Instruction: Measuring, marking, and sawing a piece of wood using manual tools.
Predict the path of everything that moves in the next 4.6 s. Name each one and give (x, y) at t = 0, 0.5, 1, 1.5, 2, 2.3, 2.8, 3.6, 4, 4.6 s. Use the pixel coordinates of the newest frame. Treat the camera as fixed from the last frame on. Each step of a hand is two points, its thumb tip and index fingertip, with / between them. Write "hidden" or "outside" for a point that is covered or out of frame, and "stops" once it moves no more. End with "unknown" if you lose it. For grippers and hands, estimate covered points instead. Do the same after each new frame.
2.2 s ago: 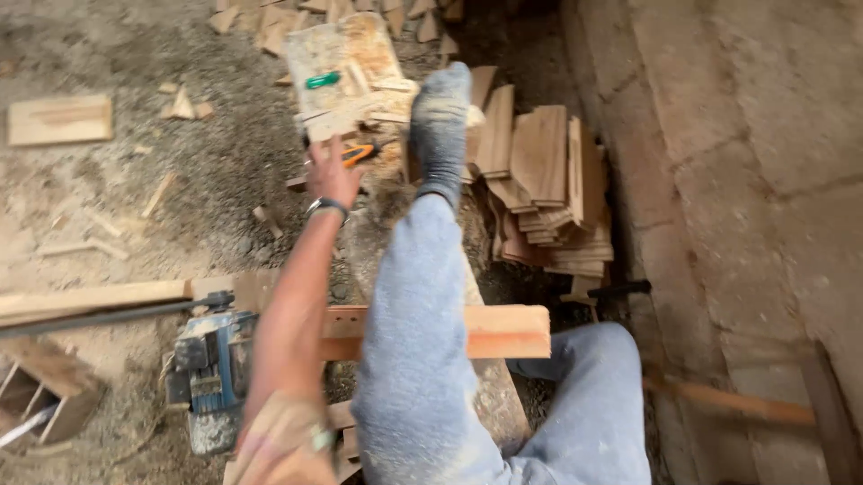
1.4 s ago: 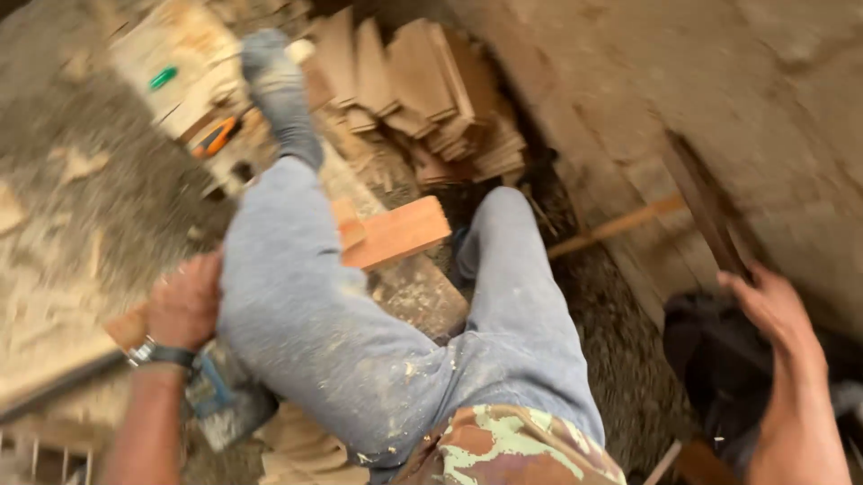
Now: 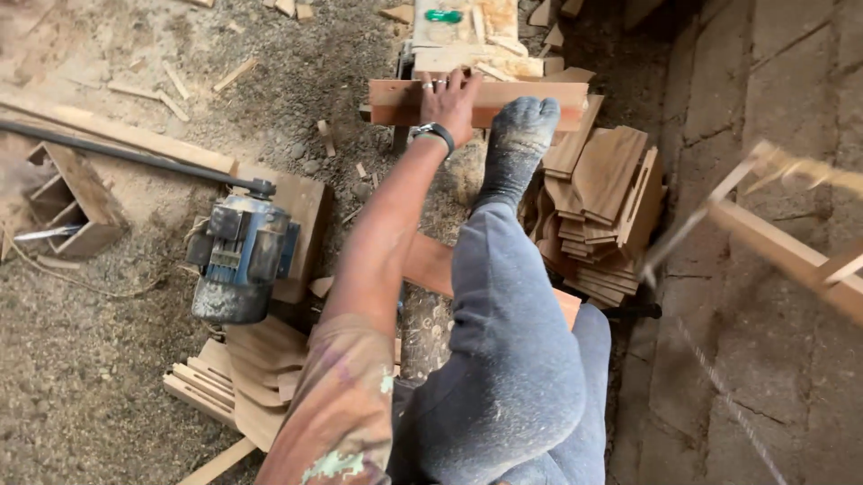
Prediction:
wooden frame bow saw: hidden (780, 470) (797, 181) (776, 193) (757, 196) (759, 212) (735, 158) (736, 171) (727, 170) (713, 121)
reddish wooden plank: (477, 104) (455, 107) stops
left hand: (461, 126)/(478, 74) (444, 133)/(465, 82) (551, 93)/(550, 86) (541, 96)/(548, 91) (540, 96)/(544, 99) (541, 96)/(544, 99) (542, 95)/(544, 97) (543, 94)/(543, 98) (545, 94)/(540, 101) (544, 95)/(546, 94)

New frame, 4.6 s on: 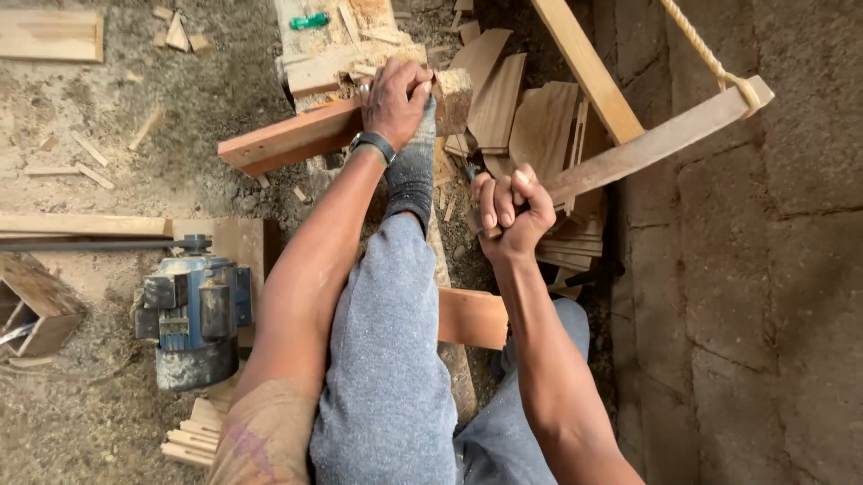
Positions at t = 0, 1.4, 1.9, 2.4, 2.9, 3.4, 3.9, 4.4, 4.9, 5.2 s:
wooden frame bow saw: (593, 81) (609, 121) (603, 96) (640, 167) (639, 158) (624, 109) (658, 118) (667, 121) (665, 118) (679, 173)
reddish wooden plank: (324, 125) (331, 125) (334, 122) (333, 117) (328, 118) (328, 114) (362, 102) (379, 117) (374, 116) (372, 121)
left hand: (423, 86)/(425, 84) (314, 153)/(290, 114) (317, 155)/(294, 117) (316, 156)/(294, 118) (314, 150)/(292, 110) (315, 144)/(298, 110) (345, 129)/(336, 89) (356, 136)/(352, 107) (364, 135)/(352, 108) (364, 134)/(352, 103)
right hand: (513, 179)/(520, 207) (543, 260)/(550, 286) (534, 232)/(542, 253) (591, 387)/(596, 410) (571, 319)/(579, 348) (545, 229)/(551, 253) (581, 226)/(585, 247) (591, 225)/(594, 245) (578, 232)/(583, 252) (611, 328)/(613, 353)

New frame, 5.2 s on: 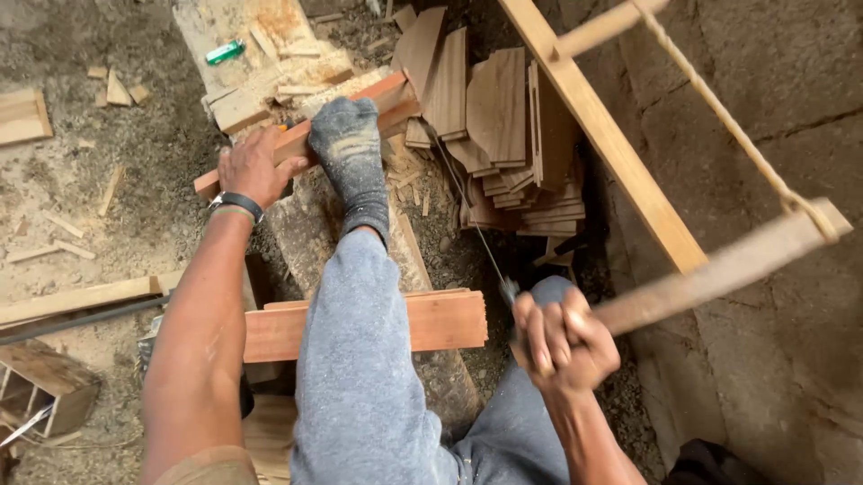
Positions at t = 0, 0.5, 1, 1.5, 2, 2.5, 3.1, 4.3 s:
wooden frame bow saw: (607, 135) (589, 78) (626, 125) (642, 158) (613, 103) (592, 75) (599, 73) (595, 81)
reddish wooden plank: (306, 139) (306, 134) (307, 121) (307, 124) (306, 119) (306, 128) (313, 121) (315, 131)
right hand: (569, 313)/(578, 337) (512, 190)/(521, 211) (567, 279)/(577, 315) (594, 337)/(603, 360) (549, 255)/(564, 279) (518, 181)/(528, 208) (523, 172)/(532, 200) (524, 183)/(536, 211)

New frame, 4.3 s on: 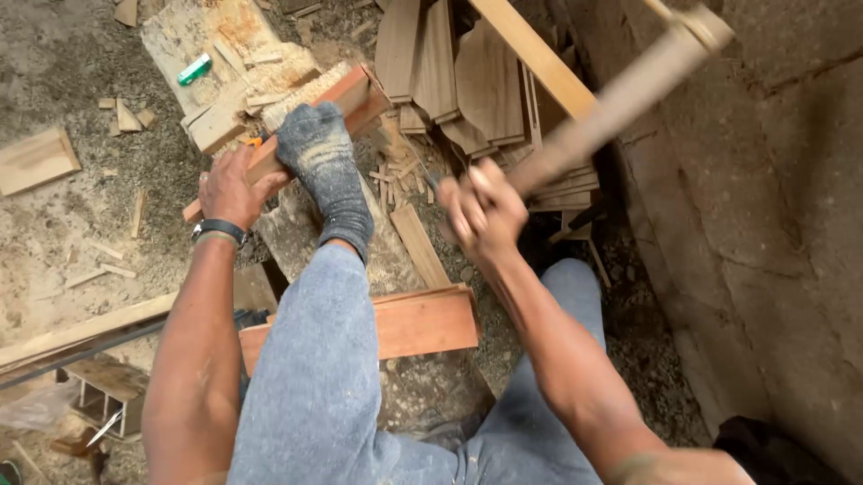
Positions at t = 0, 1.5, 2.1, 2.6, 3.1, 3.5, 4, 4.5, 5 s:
wooden frame bow saw: (542, 61) (566, 91) (553, 68) (468, 40) (359, 13) (564, 124) (517, 45) (597, 144) (515, 171)
reddish wooden plank: (283, 144) (283, 139) (284, 139) (259, 152) (293, 151) (272, 150) (278, 142) (273, 155) (268, 158)
left hand: (282, 174)/(255, 154) (281, 174)/(253, 151) (282, 172)/(253, 146) (276, 181)/(255, 146) (274, 167)/(264, 106) (269, 167)/(253, 101) (270, 169)/(254, 100) (272, 182)/(226, 135) (267, 208)/(243, 147)
right hand: (479, 183)/(498, 211) (507, 225)/(521, 249) (486, 172)/(502, 201) (446, 167)/(466, 194) (440, 176)/(454, 204) (561, 350)/(572, 370) (468, 158)/(480, 180) (616, 359)/(623, 367) (542, 312)/(557, 302)

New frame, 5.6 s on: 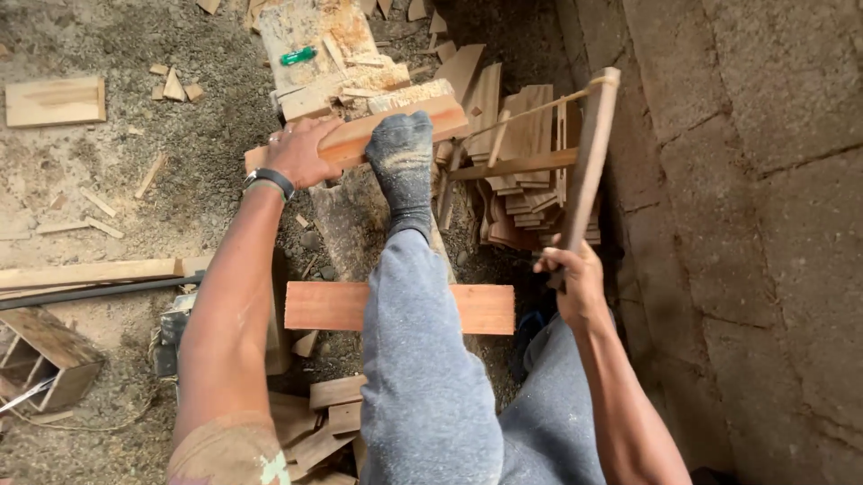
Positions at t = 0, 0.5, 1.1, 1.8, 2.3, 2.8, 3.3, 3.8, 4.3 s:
wooden frame bow saw: (533, 163) (666, 140) (716, 132) (671, 141) (670, 173) (622, 127) (616, 147) (635, 157) (606, 119)
left hand: (339, 177)/(340, 123) (458, 142)/(450, 99) (453, 131)/(446, 98) (454, 136)/(447, 107) stops
right hand: (547, 253)/(555, 238) (671, 341)/(665, 313) (655, 311)/(650, 332) (635, 301)/(625, 326) (659, 357)/(658, 378) (627, 225)/(582, 257) (605, 275)/(602, 299) (605, 288)/(605, 305) (558, 203)/(558, 223)

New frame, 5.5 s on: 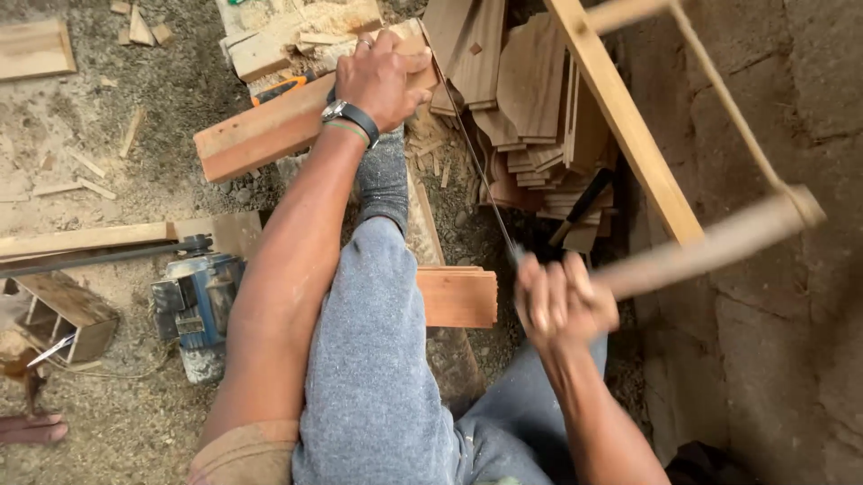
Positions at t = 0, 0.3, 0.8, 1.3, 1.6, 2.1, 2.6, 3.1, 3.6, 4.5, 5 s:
wooden frame bow saw: (624, 119) (618, 92) (601, 74) (643, 141) (598, 59) (625, 91) (631, 105) (657, 141) (616, 63) (666, 141) (627, 57)
reddish wooden plank: (313, 105) (314, 107) (316, 100) (315, 103) (316, 108) (327, 106) (328, 103) (323, 99) (327, 100) (325, 98) (325, 91)
left hand: (430, 95)/(427, 61) (432, 95)/(425, 59) (433, 91)/(430, 55) (432, 93)/(429, 57) (435, 79)/(417, 42) (270, 151)/(266, 96) (269, 150)/(270, 93) stops
right hand: (582, 287)/(578, 300) (551, 220)/(553, 246) (542, 182)/(544, 218) (597, 331)/(595, 345) (529, 161)/(531, 185) (556, 222)/(559, 241) (580, 246)/(576, 270) (607, 322)/(606, 338) (543, 184)/(545, 203) (599, 319)/(598, 338) (534, 176)/(539, 199)

